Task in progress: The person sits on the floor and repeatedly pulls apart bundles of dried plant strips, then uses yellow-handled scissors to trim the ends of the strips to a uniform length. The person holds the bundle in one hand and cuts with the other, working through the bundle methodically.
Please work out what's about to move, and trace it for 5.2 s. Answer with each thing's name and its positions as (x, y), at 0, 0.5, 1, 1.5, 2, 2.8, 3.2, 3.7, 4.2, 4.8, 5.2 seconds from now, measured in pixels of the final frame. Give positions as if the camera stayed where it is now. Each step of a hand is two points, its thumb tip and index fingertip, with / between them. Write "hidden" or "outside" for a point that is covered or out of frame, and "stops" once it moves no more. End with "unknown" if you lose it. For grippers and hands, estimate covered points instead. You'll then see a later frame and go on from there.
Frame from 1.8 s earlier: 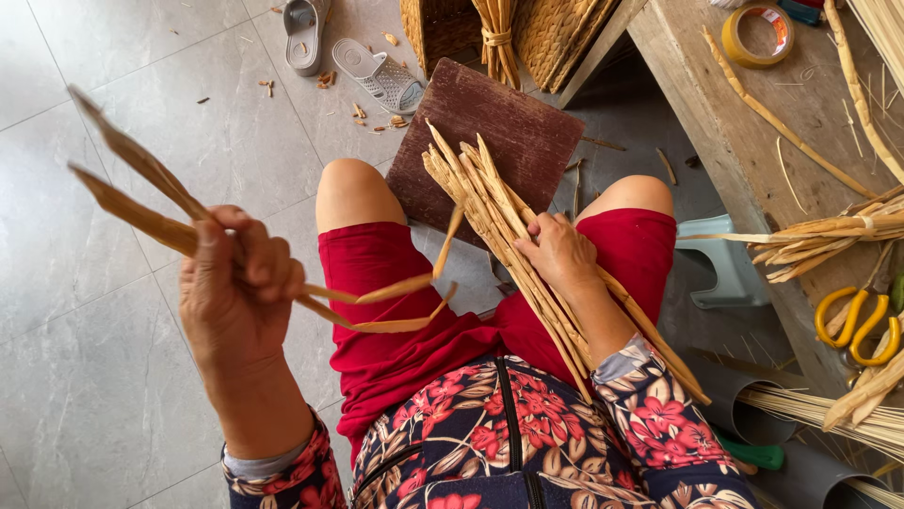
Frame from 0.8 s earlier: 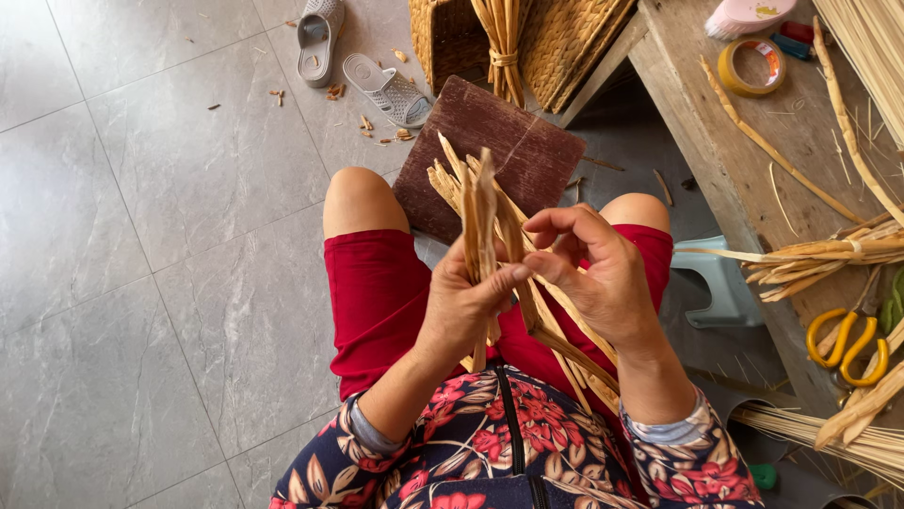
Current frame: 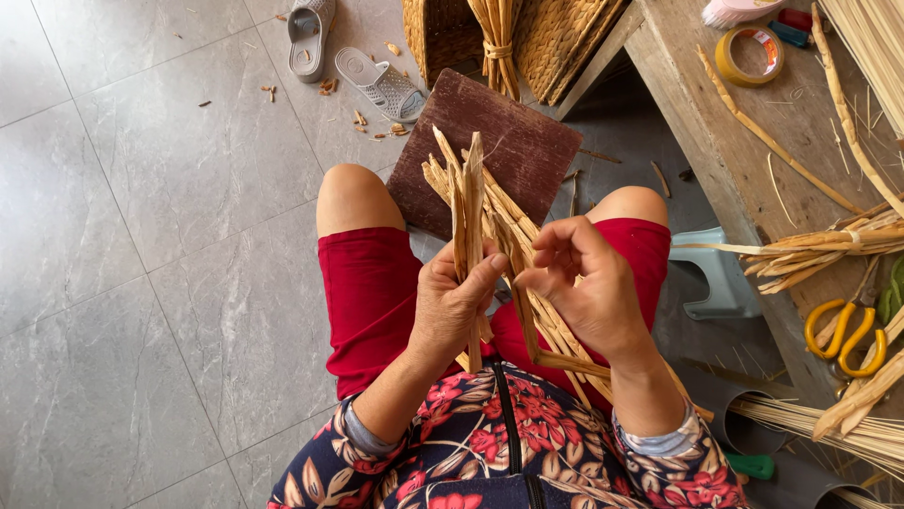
bundle of split dried plant strips: (468, 254) (477, 259) (472, 258) (476, 262) (481, 267) (476, 265) (482, 285) (118, 300) (81, 302) (328, 244) (203, 274)
dried plant stalk: (521, 297) (531, 292) (531, 293) (529, 294) (524, 296) (524, 282) (559, 270) (497, 256) (736, 262) hidden hidden
left hand: (499, 261)/(499, 257) (515, 271)/(509, 263) (509, 268)/(501, 266) (511, 263)/(505, 262) (507, 267)/(500, 269) (507, 265)/(505, 262) (490, 279)/(497, 276) (48, 267)/(68, 293) outside/(17, 262) (332, 221)/(361, 222) (147, 241)/(186, 246)
right hand: (523, 274)/(538, 247) (527, 269)/(524, 250) (530, 273)/(522, 256) (527, 262)/(529, 250) (519, 255)/(526, 251) (522, 262)/(526, 252) (591, 212)/(588, 213) unknown

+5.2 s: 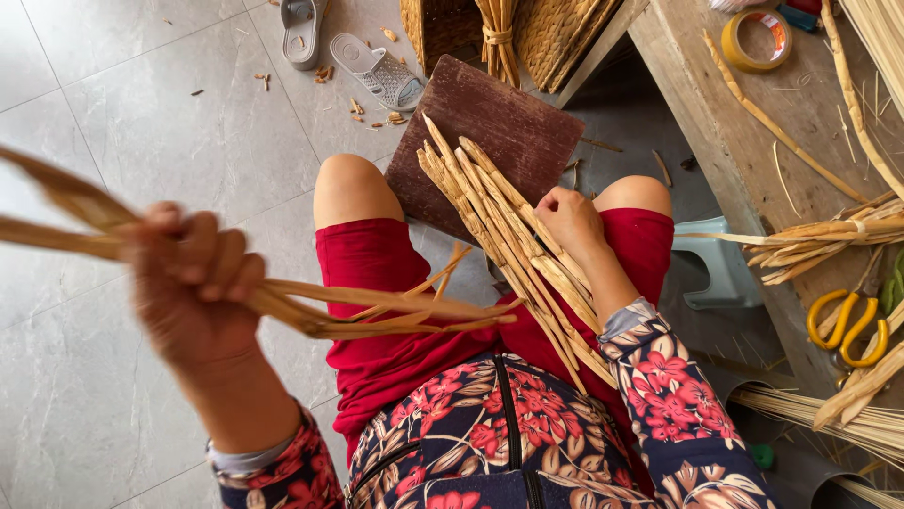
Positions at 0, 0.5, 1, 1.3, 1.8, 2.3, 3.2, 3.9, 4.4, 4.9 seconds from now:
bundle of split dried plant strips: (198, 269) (403, 234) (464, 232) (461, 236) (465, 243) (474, 249) (472, 249) (359, 237) (116, 290) (78, 307)
dried plant stalk: (558, 240) (550, 197) (519, 245) (514, 257) (520, 258) (514, 256) (521, 259) (528, 210) (592, 247) (727, 232)
left hand: (139, 235)/(179, 241) (430, 212)/(431, 205) (501, 221)/(492, 219) (504, 234)/(501, 232) (509, 242)/(506, 235) (508, 252)/(503, 252) (506, 245)/(505, 239) (368, 223)/(384, 216) (33, 269)/(49, 277) outside/(1, 285)
right hand: (532, 206)/(541, 208) (537, 183)/(546, 182) (521, 262)/(530, 251) (520, 247)/(533, 230) (525, 235)/(525, 222) (521, 235)/(525, 233) (519, 244)/(520, 235) (693, 182)/(683, 183) outside/(902, 216) outside/(897, 192)

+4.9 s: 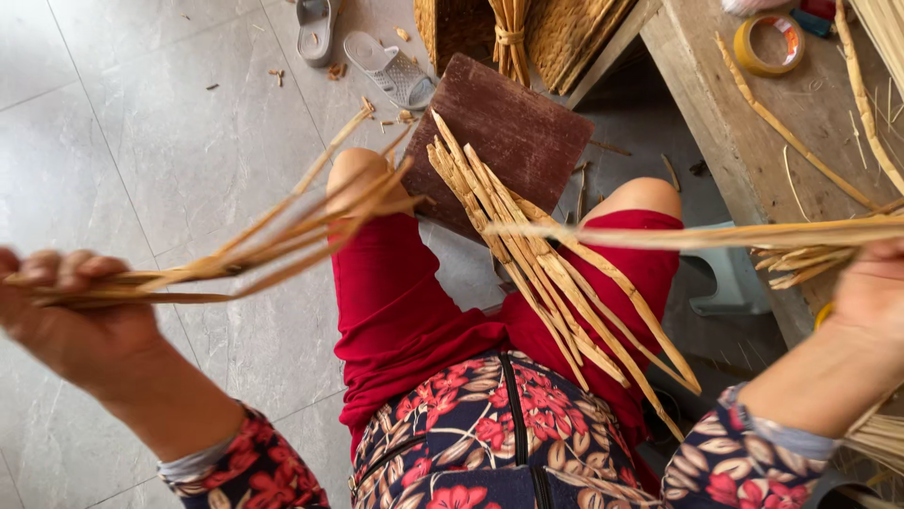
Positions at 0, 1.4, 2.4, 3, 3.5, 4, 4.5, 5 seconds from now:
bundle of split dried plant strips: (92, 290) (377, 242) (470, 237) (479, 246) (485, 253) (480, 246) (475, 245) (303, 240)
dried plant stalk: hidden (550, 244) (518, 252) (517, 257) (530, 249) (520, 259) (511, 258) (547, 211)
left hand: outside/(20, 266) (408, 230)/(419, 226) (512, 239)/(511, 236) (511, 249)/(511, 249) (513, 257)/(517, 258) (511, 253)/(514, 245) (501, 248)/(499, 244) (290, 215)/(300, 219)
right hand: outside (532, 228)/(547, 225) (522, 249)/(530, 237) (523, 247)/(526, 240) (524, 241)/(528, 242) (519, 258)/(520, 242) (516, 242)/(520, 236) (796, 195)/(792, 194)

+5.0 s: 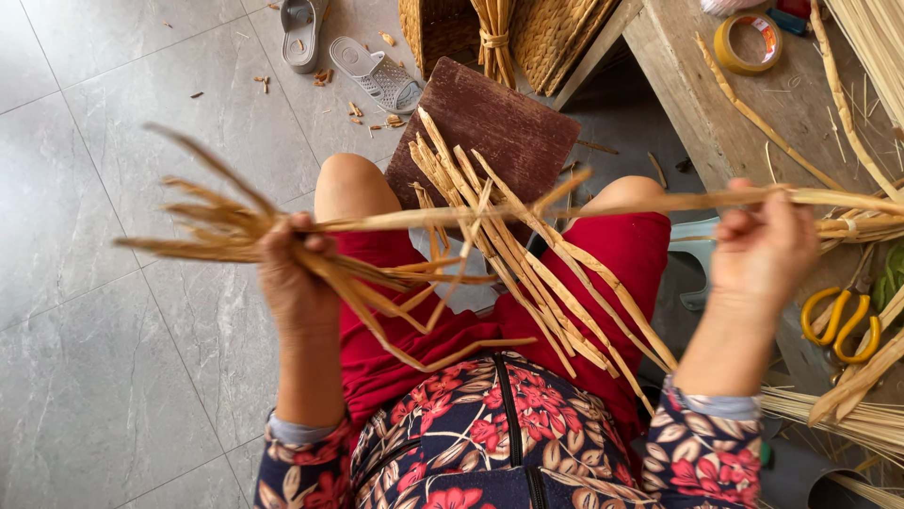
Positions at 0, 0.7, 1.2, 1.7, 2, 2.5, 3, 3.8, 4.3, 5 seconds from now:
bundle of split dried plant strips: (294, 247) (343, 251) (366, 254) (145, 323) (355, 244) (442, 240) (465, 249) (481, 257) (468, 256) (283, 256)
dried plant stalk: (537, 212) (637, 192) (478, 237) hidden hidden hidden hidden hidden hidden hidden
dried plant stalk: hidden hidden hidden (544, 230) (551, 215) (517, 265) (515, 257) (516, 249) (514, 266) (545, 225)
left hand: (280, 223)/(291, 227) (355, 240)/(365, 223) (386, 240)/(397, 223) (111, 285)/(142, 289) (385, 229)/(388, 227) (484, 235)/(493, 224) (508, 254)/(507, 249) (508, 265)/(505, 257) (499, 261)/(504, 253) (250, 231)/(262, 227)
right hand: (779, 190)/(775, 189) (651, 214)/(637, 202) (510, 236)/(501, 216) (538, 224)/(543, 219) (556, 218)/(560, 211) (521, 259)/(529, 239) (520, 251)/(523, 237) (518, 250)/(522, 243) (514, 264)/(514, 246) (770, 187)/(765, 187)

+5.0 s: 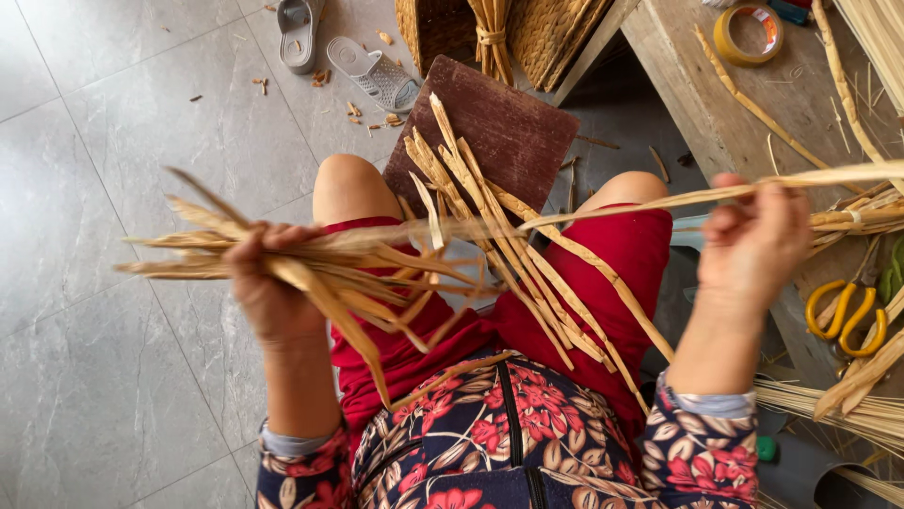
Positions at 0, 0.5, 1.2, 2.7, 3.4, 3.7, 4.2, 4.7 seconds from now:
bundle of split dried plant strips: (282, 257) (136, 298) (406, 240) (439, 241) (466, 249) (470, 255) (465, 250) (493, 266)
dried plant stalk: (544, 222) (773, 265) (456, 238) hidden hidden hidden hidden hidden
dried plant stalk: hidden hidden hidden (514, 270) (513, 258) (512, 252) (516, 259) (532, 248)
left hand: (250, 233)/(261, 230) (91, 265)/(107, 271) (438, 224)/(442, 209) (479, 238)/(477, 229) (506, 257)/(504, 249) (506, 259)/(504, 254) (500, 253)/(503, 250) (511, 266)/(503, 266)
right hand: (773, 179)/(767, 180) outside (482, 233)/(473, 217) (522, 259)/(532, 246) (523, 246)/(531, 241) (520, 237)/(530, 237) (512, 259)/(523, 231) (545, 216)/(544, 218)

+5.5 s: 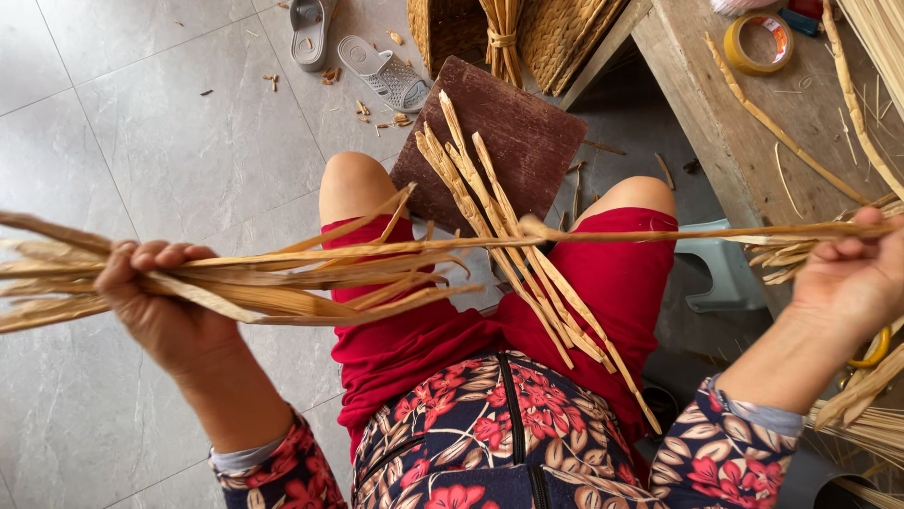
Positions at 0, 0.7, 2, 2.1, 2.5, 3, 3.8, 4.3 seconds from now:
bundle of split dried plant strips: (169, 277) (323, 260) (455, 235) (455, 237) (455, 245) (465, 248) (457, 255) (367, 244)
dried plant stalk: (565, 236) (599, 223) hidden hidden hidden hidden hidden hidden
dried plant stalk: hidden hidden (514, 255) (512, 257) (510, 259) (511, 266) (509, 266) (555, 221)
left hand: (116, 249)/(134, 266) (350, 255)/(343, 229) (500, 233)/(494, 222) (499, 236)/(493, 230) (497, 249)/(493, 249) (499, 247)/(494, 244) (498, 265)/(499, 248) (391, 237)/(393, 224)
right hand: (903, 223)/(895, 223) (593, 223)/(583, 220) (508, 258)/(518, 238) (507, 258)/(515, 238) (510, 250)/(513, 236) (509, 252)/(512, 238) (512, 255)/(507, 242) (711, 195)/(712, 196)

